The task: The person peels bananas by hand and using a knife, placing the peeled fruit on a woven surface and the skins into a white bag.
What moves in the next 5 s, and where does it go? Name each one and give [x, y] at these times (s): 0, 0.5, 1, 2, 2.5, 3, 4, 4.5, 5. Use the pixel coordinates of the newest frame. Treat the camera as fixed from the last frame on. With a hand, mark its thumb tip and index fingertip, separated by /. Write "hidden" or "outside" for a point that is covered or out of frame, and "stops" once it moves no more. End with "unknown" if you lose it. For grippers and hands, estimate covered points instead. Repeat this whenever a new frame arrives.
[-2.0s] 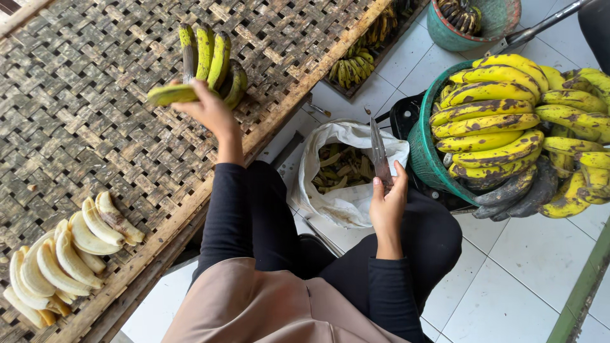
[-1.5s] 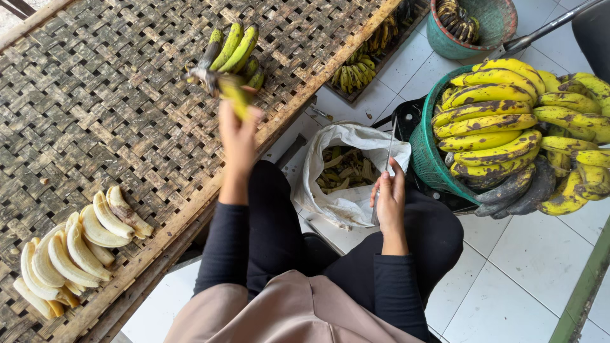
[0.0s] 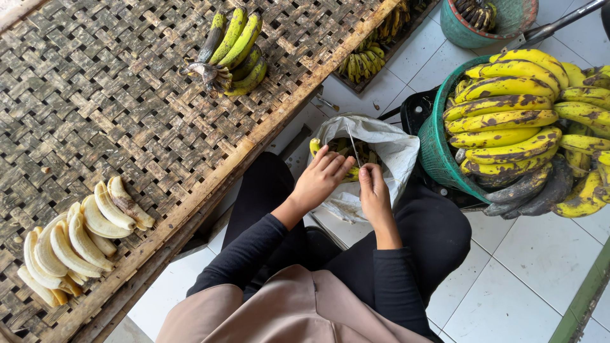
kitchen knife: [357, 160] [360, 165] [364, 158] [393, 163] [367, 153] [374, 146] [358, 159] [355, 164] [337, 177]
single banana: [331, 164] [320, 149] [323, 158] [318, 164] [342, 179] [351, 173] [345, 160] [327, 156] [322, 134]
left hand: [337, 174]/[352, 155] [315, 148]/[314, 125] [321, 149]/[324, 137] [309, 159]/[318, 148] [354, 185]/[352, 176] [347, 171]/[343, 156] [341, 159]/[339, 143] [314, 126]/[328, 122] [301, 96]/[314, 82]
right hand: [363, 169]/[358, 171] [365, 157]/[357, 168] [349, 171]/[345, 162] [379, 158]/[384, 159] [352, 160]/[351, 161] [355, 161]/[353, 165] [343, 169]/[350, 154] [340, 187]/[362, 154] [345, 189]/[339, 164]

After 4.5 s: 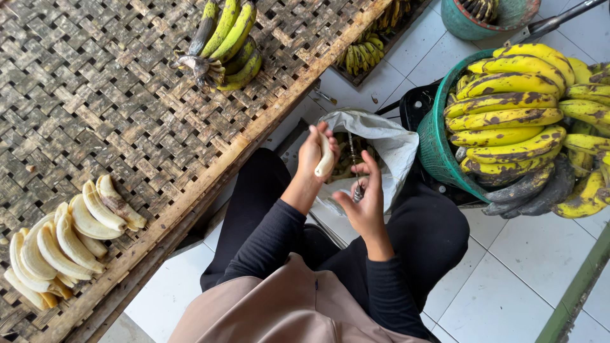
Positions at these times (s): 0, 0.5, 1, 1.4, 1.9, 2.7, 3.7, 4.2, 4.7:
kitchen knife: [355, 167] [336, 179] [330, 178] [327, 183] [324, 183] hidden [254, 140] [304, 130] [341, 122]
single banana: [326, 156] [321, 135] [315, 135] [310, 136] [317, 145] [323, 167] [248, 168] [111, 184] [84, 219]
left hand: [313, 126]/[327, 122] [299, 97]/[313, 82] [287, 99]/[298, 78] [280, 105]/[293, 84] [288, 112]/[304, 98] [298, 138]/[316, 127] [222, 150]/[237, 127] [91, 180]/[70, 179] [93, 106]/[63, 94]
right hand: [339, 190]/[362, 157] [344, 192]/[338, 166] [340, 194]/[332, 166] [333, 194]/[328, 167] [329, 189]/[328, 162] [316, 185]/[315, 158] [281, 156]/[268, 135] unknown

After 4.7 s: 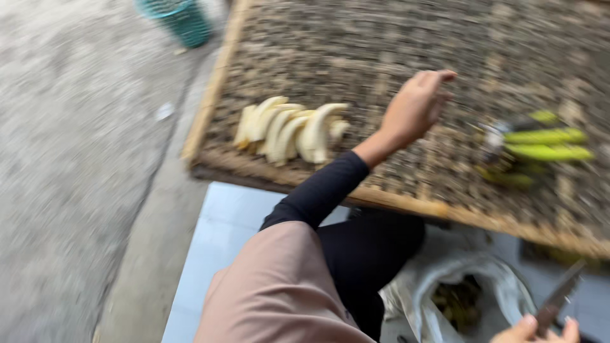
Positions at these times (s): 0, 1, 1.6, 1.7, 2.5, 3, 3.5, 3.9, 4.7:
kitchen knife: [555, 305] outside outside outside outside outside outside outside outside
small bunch of green bananas: [529, 151] [513, 143] [552, 164] stops
single banana: [548, 152] [511, 125] [520, 141] [546, 191] [495, 314] [498, 293] [492, 303] [481, 290] [498, 308]
single banana: [543, 137] [542, 131] [580, 155] [580, 162] stops
left hand: [453, 98]/[454, 76] [542, 131]/[533, 120] [541, 138]/[564, 135] [562, 227]/[581, 203] [512, 342]/[549, 337] [506, 325]/[542, 319] [497, 331]/[530, 328] [489, 320]/[520, 314] [507, 330]/[540, 334]
right hand: [534, 328]/[575, 336] outside outside outside outside outside outside outside outside

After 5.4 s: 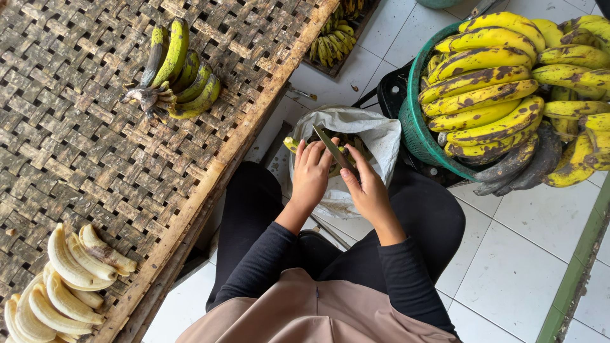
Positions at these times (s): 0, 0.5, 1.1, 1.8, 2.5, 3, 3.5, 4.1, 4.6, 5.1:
kitchen knife: [338, 157] [351, 152] [359, 151] [363, 146] [363, 141] [374, 140] [396, 136] [385, 150] [369, 157] [365, 153]
single banana: [315, 155] [324, 157] [302, 147] [332, 168] [320, 155] [351, 158] [311, 145] [376, 151] [355, 112] [364, 103]
left hand: [329, 161]/[336, 138] [336, 168]/[342, 146] [286, 137]/[295, 123] [336, 158]/[336, 150] [316, 142]/[313, 129] [349, 161]/[346, 146] [291, 140]/[292, 128] [346, 140]/[354, 140] [330, 84]/[343, 77] [331, 76]/[349, 64]
right hand: [342, 170]/[349, 147] [356, 154]/[348, 157] [353, 156]/[361, 150] [346, 158]/[346, 160] [352, 157]/[358, 146] [357, 153]/[357, 154] [372, 149]/[375, 141] [365, 157]/[379, 147] [374, 169]/[374, 143] [369, 168]/[370, 140]

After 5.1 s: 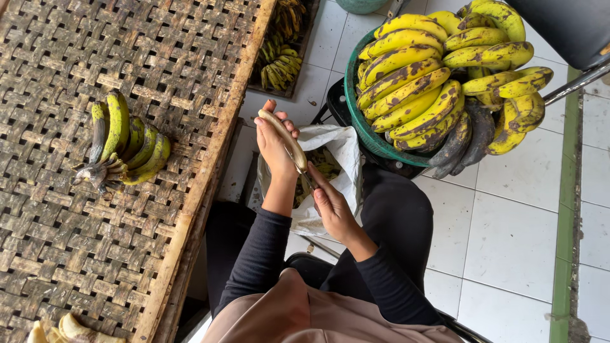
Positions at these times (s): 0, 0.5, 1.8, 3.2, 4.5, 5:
kitchen knife: [308, 179] [303, 172] [303, 164] [334, 162] [330, 158] [312, 170]
small bunch of green bananas: [125, 145] [125, 145] [125, 145] [125, 145] [126, 164] [120, 158]
single banana: [285, 139] [291, 142] [309, 177] [62, 335] stops
single banana: [117, 125] [117, 125] [117, 125] [114, 131] [62, 197] [273, 166]
left hand: [258, 118]/[273, 101] [263, 119]/[278, 105] [290, 153]/[305, 140] [137, 117]/[81, 113] outside/[26, 184] [284, 176]/[290, 155]
right hand: [315, 192]/[310, 166] [316, 189]/[313, 163] [316, 180]/[314, 153] [336, 178]/[350, 151] [333, 175]/[343, 151] [324, 189]/[320, 161]

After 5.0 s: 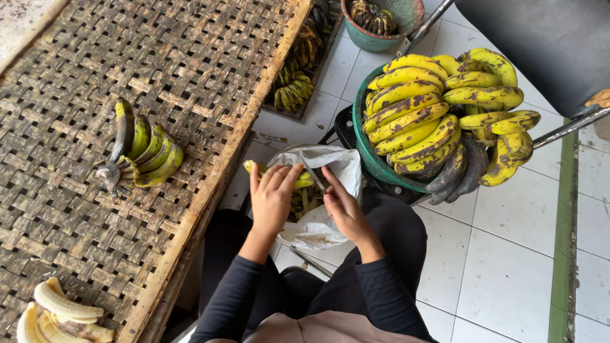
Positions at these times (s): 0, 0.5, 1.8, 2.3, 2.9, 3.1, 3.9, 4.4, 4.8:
kitchen knife: [316, 179] [311, 183] [328, 165] [330, 169] [340, 175] [347, 171] [324, 196] [340, 186] [336, 180]
single banana: [278, 174] [286, 178] [300, 186] [299, 189] [278, 179] [254, 179] [286, 189] [299, 209] [283, 198]
left hand: [290, 182]/[297, 162] [301, 186]/[305, 165] [297, 185]/[299, 175] [300, 185]/[301, 177] [269, 174]/[270, 167] [234, 174]/[238, 172] [272, 178]/[280, 176] [295, 197]/[301, 187] [289, 208]/[270, 179]
right hand: [326, 198]/[325, 171] [318, 197]/[322, 171] [313, 180]/[314, 172] [314, 181]/[313, 181] [323, 178]/[323, 177] [325, 180]/[327, 178] [305, 197]/[314, 182] [330, 177]/[331, 178] [321, 191]/[327, 179]

